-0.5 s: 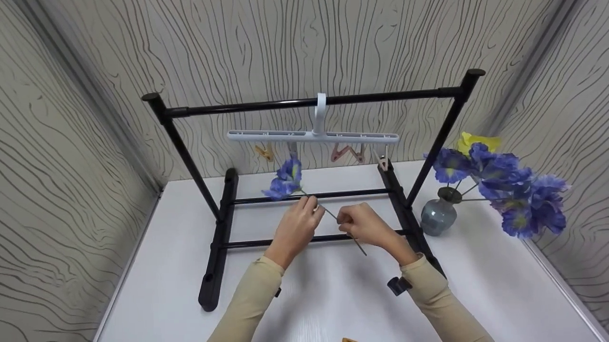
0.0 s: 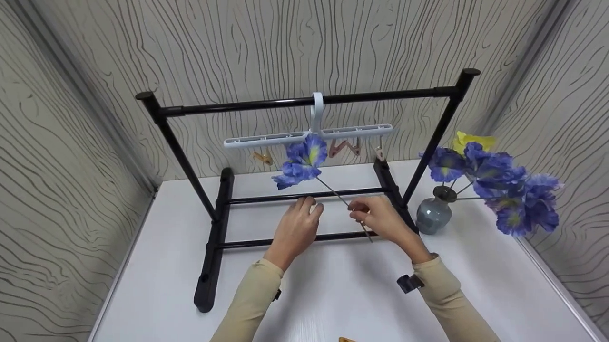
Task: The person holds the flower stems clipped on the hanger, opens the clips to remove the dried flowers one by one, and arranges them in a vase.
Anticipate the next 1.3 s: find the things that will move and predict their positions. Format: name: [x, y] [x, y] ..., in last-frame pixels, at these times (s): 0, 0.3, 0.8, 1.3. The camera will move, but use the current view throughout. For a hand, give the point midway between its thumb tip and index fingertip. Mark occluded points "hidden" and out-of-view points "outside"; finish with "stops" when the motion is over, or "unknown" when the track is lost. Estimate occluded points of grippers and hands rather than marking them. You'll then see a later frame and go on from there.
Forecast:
blue iris flower with stem: [308, 169] [340, 148] [393, 125] hidden
left hand: [325, 218] [318, 226] [319, 251] unknown
right hand: [357, 221] [371, 210] [403, 199] unknown

